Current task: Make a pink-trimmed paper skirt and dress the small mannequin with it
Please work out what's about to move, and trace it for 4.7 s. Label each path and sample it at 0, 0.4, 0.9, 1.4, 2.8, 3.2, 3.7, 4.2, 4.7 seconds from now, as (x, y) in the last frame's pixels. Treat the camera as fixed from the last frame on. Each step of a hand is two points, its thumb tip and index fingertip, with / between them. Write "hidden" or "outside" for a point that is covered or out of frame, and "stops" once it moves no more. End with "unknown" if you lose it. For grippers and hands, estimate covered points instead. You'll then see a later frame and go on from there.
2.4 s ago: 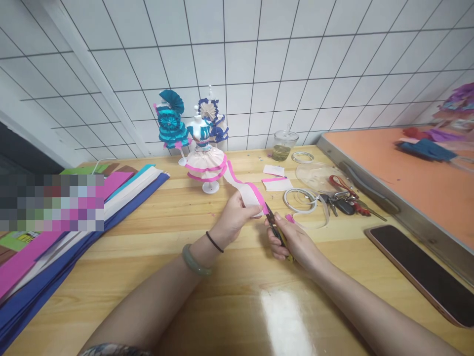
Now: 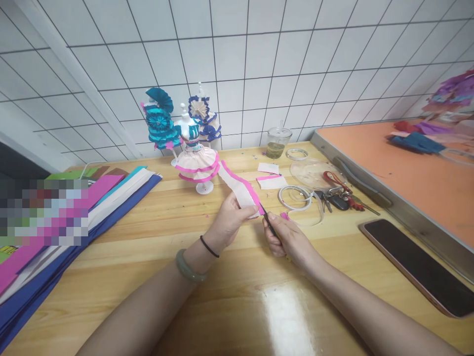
long white paper strip with pink trim: (240, 189) (240, 191) (237, 190) (239, 190) (247, 197) stops
left hand: (261, 208)/(255, 195) (261, 208)/(254, 193) (256, 204)/(248, 191) (255, 206)/(250, 192) (271, 222)/(266, 203) (272, 221)/(266, 203) (273, 221)/(266, 203) (274, 221)/(265, 201) (271, 217)/(265, 203)
right hand: (266, 213)/(267, 228) (268, 211)/(265, 227) (274, 212)/(267, 226) (269, 214)/(263, 230) (270, 211)/(275, 240) (271, 211)/(277, 239) (270, 210)/(278, 238) (272, 211)/(277, 233) (273, 210)/(277, 231)

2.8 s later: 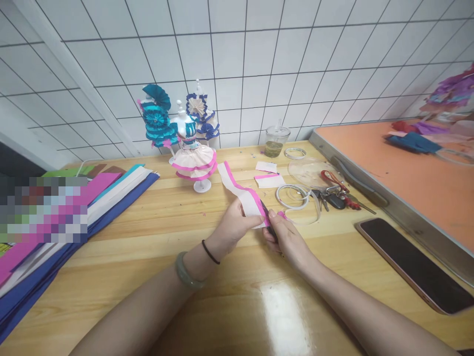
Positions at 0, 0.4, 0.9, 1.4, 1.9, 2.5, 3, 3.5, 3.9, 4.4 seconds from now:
left hand: (268, 220)/(263, 202) (269, 220)/(263, 201) (269, 220)/(263, 201) (271, 219)/(262, 200) (268, 215)/(262, 201) (254, 207)/(252, 194) (260, 211)/(256, 197) (261, 211)/(255, 199) (261, 213)/(256, 198) (264, 215)/(259, 200)

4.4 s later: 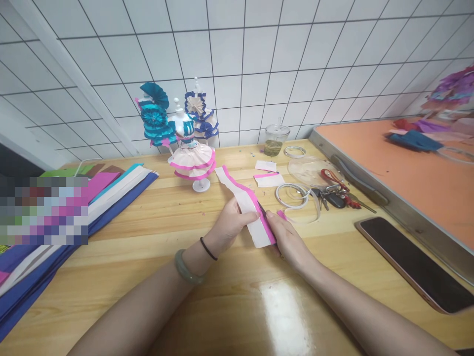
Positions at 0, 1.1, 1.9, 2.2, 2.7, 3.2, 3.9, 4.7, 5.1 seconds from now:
black and yellow thread snips: (267, 222) (265, 219) (267, 217) (267, 216) (260, 223) (269, 220) (282, 217) (267, 222) (268, 222)
left hand: (263, 214)/(258, 199) (264, 215)/(259, 204) (262, 214)/(260, 203) (261, 208)/(260, 206) (252, 207)/(250, 195) (252, 204)/(247, 192) (247, 197)/(245, 185) (259, 205)/(254, 188) (259, 203)/(256, 188)
right hand: (267, 211)/(267, 238) (265, 211)/(265, 233) (265, 210)/(262, 227) (266, 209)/(264, 227) (260, 215)/(263, 233) unknown

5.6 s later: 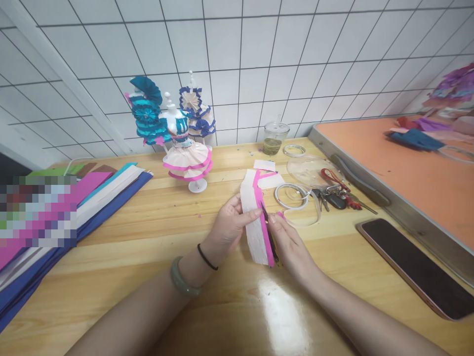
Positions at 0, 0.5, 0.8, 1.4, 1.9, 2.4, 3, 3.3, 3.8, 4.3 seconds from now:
short white paper piece with pink trim: (270, 181) (270, 181) (270, 181) (270, 181) (270, 181) (270, 181) (270, 181) (259, 185) (250, 183) (251, 182)
left hand: (264, 212)/(258, 193) (268, 215)/(259, 196) (267, 215)/(260, 198) (268, 214)/(260, 196) (268, 216)/(261, 197) (268, 216)/(261, 196) (252, 204)/(255, 194) (255, 208)/(252, 190) (253, 207)/(248, 184) (253, 207)/(246, 184)
right hand: (268, 216)/(257, 227) (271, 214)/(255, 219) (271, 214)/(257, 223) (271, 215)/(260, 227) (270, 215)/(261, 227) (269, 214)/(265, 230) (261, 224)/(261, 239) (263, 222)/(262, 239) stops

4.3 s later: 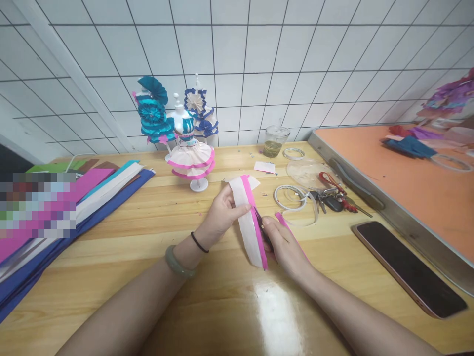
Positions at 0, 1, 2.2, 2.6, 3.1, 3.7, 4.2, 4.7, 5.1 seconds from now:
black and yellow thread snips: (264, 231) (266, 230) (269, 230) (269, 229) (269, 228) (268, 226) (267, 225) (261, 225) (262, 222)
left hand: (253, 205)/(247, 184) (258, 209)/(252, 192) (265, 215)/(258, 201) (266, 215)/(258, 203) (266, 216)/(258, 203) (266, 216)/(258, 204) (254, 200)/(257, 201) (252, 205)/(249, 183) (256, 206)/(252, 187)

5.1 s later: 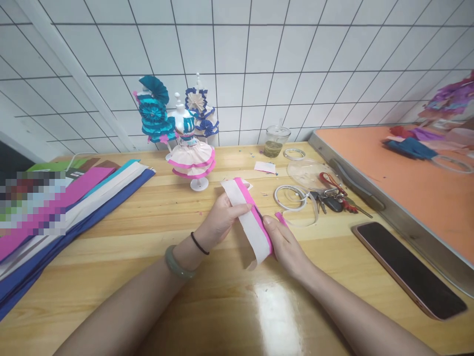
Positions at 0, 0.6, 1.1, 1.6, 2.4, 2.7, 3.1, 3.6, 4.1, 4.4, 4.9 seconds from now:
black and yellow thread snips: (262, 222) (264, 220) (264, 220) (263, 219) (260, 223) (261, 222) (264, 223) (262, 223) (272, 224) (293, 215) (302, 208)
left hand: (256, 206)/(252, 187) (260, 211)/(255, 191) (261, 212)/(256, 190) (260, 213)/(256, 193) (252, 204)/(251, 192) (252, 204)/(251, 189) (254, 207)/(252, 188) (249, 202)/(246, 187) (244, 198)/(242, 183) stops
right hand: (263, 218)/(256, 234) (265, 215)/(258, 231) (264, 215)/(264, 233) (263, 215)/(261, 233) (260, 218)/(260, 235) (260, 217)/(258, 233) (261, 215)/(255, 230) (259, 216)/(257, 233) (269, 206)/(261, 219) (294, 195)/(288, 202) (304, 191)/(294, 200)

